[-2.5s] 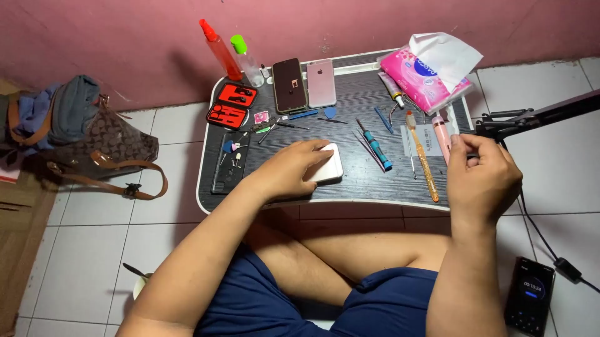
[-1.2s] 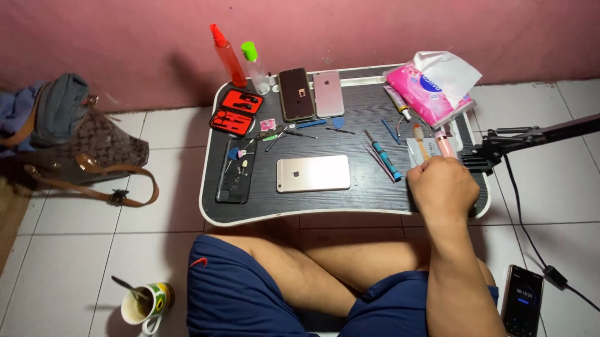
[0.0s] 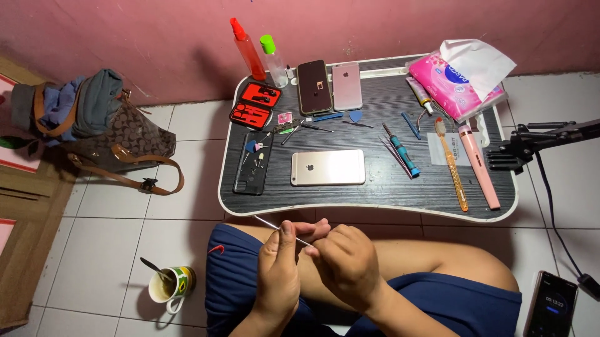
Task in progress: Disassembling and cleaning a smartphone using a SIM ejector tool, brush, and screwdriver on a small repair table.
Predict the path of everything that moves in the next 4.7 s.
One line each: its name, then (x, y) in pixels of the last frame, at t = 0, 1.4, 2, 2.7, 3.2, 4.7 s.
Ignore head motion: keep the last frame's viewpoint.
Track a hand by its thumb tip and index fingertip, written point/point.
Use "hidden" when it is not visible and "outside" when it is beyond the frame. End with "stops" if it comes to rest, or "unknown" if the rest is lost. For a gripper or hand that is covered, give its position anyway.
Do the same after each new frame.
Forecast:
gold iPhone with white front: (328, 168) (330, 169) (328, 137) (313, 131) (313, 136) (318, 135)
thin metal pick tool: (286, 234) (404, 165) (404, 112) (377, 161) (366, 165) (366, 167)
left hand: (287, 225)/(317, 230) (343, 189)/(347, 147) (346, 163)/(342, 114) (335, 133)/(336, 123) (339, 145)/(335, 127) (334, 136)/(343, 129)
right hand: (307, 244)/(313, 256) (408, 169)/(410, 167) (409, 119)/(409, 114) (386, 156)/(369, 157) (367, 170)/(361, 164) (363, 166)/(363, 164)

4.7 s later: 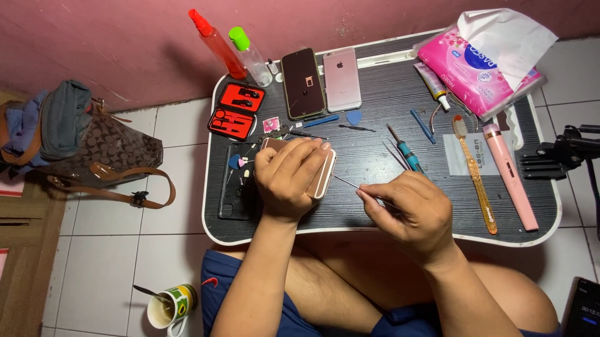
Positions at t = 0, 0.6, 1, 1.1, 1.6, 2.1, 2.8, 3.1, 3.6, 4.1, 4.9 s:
thin metal pick tool: (369, 193) (375, 188) (376, 188) (376, 187) (372, 188) (375, 186) (377, 183) (376, 184) (377, 187) (382, 184) (365, 186)
right hand: (365, 192)/(365, 189) (367, 186)/(367, 183) (368, 188)/(366, 185) (369, 187)/(367, 184) (366, 187)/(362, 184) (370, 188)/(365, 186) (372, 185)/(365, 181) (368, 183)/(361, 182) (369, 186)/(365, 187) (376, 188)/(373, 184) (363, 178)/(360, 184)

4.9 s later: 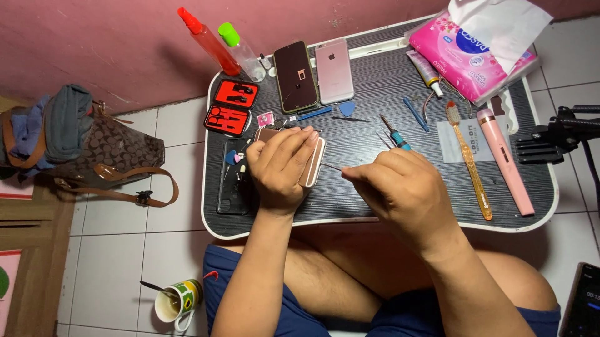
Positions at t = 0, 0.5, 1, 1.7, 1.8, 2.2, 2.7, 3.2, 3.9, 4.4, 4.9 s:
left hand: (313, 146)/(324, 135) (301, 141)/(311, 126) (306, 144)/(316, 130) (321, 153)/(323, 141) (321, 153)/(321, 140) (315, 147)/(315, 138) (310, 143)/(311, 137) (310, 141)/(311, 137) (312, 145)/(312, 136) stops
right hand: (356, 168)/(353, 174) (353, 170)/(353, 178) (348, 169)/(347, 175) (364, 182)/(362, 174) (361, 182)/(360, 174) (360, 186)/(360, 177) (348, 189)/(347, 182) (348, 189)/(348, 181) (342, 183)/(353, 185) (344, 180)/(355, 180) (353, 166)/(358, 163)

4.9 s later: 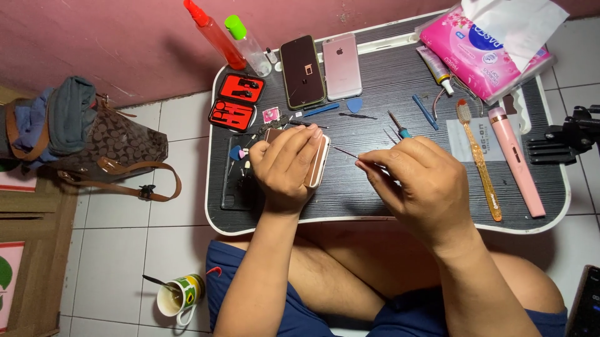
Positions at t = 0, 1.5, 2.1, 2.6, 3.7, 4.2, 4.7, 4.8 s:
thin metal pick tool: (370, 164) (374, 163) (373, 161) (371, 162) (380, 158) (369, 175) stops
right hand: (361, 163)/(366, 159) (363, 153)/(384, 166) (361, 160)/(376, 161) (360, 163)/(375, 161) (376, 150)/(381, 170) (363, 170)/(364, 181) stops

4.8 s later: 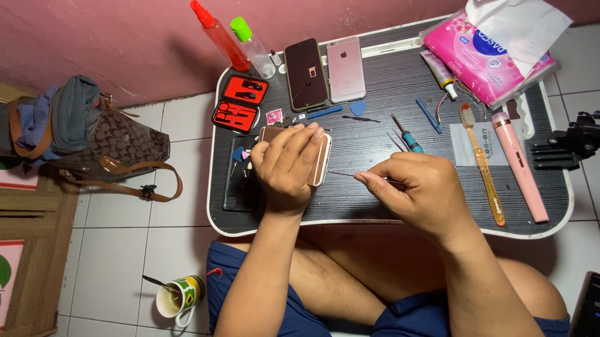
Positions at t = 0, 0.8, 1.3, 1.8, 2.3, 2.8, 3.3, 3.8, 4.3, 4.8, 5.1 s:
gold iPhone with white front: (294, 156) (292, 156) (292, 155) (278, 170) (238, 274) (248, 296) (252, 306) (249, 299) outside outside (310, 238)
thin metal pick tool: (369, 178) (365, 180) (368, 180) (469, 135) (490, 139) (460, 138) (472, 164) stops
left hand: (315, 145)/(327, 129) (316, 145)/(327, 130) (316, 143)/(327, 129) (295, 148)/(296, 145) (257, 271)/(238, 268) (245, 288)/(238, 242) (237, 290)/(234, 235) (228, 274)/(238, 234) (201, 320)/(221, 274) (216, 315)/(251, 285) (291, 201)/(299, 193)
right hand: (364, 173)/(366, 183) (363, 173)/(370, 183) (361, 173)/(368, 183) (462, 135)/(464, 127) (483, 138)/(494, 142) (443, 146)/(452, 144) (349, 195)/(350, 190) (351, 192)/(352, 186) (359, 173)/(359, 160) (354, 197)/(353, 175) (356, 209)/(356, 187)

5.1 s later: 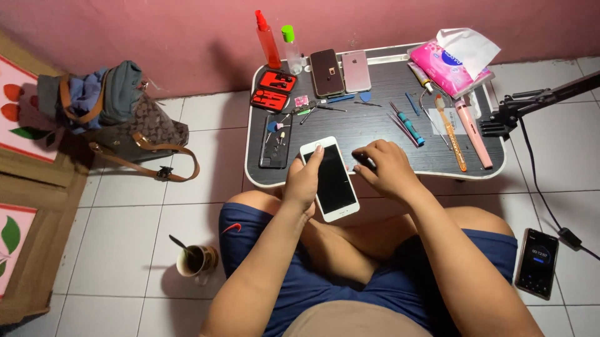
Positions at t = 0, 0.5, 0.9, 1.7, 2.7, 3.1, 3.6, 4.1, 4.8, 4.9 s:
gold iPhone with white front: (330, 179) (327, 136) (325, 119) stops
thin metal pick tool: (437, 129) (437, 129) (420, 125) (383, 115) (377, 126) stops
left hand: (321, 147)/(321, 149) (329, 116)/(315, 106) (329, 119)/(305, 98) (333, 129)/(337, 114) (337, 120)/(343, 118) (338, 122)/(345, 118) (340, 123)/(346, 118) (338, 126)/(345, 119) stops
right hand: (357, 168)/(356, 154) (379, 165)/(376, 157) (446, 138)/(453, 139) (393, 119)/(396, 116) (376, 123)/(378, 123) (375, 123)/(376, 125) (375, 125)/(376, 127) (376, 125)/(378, 126) stops

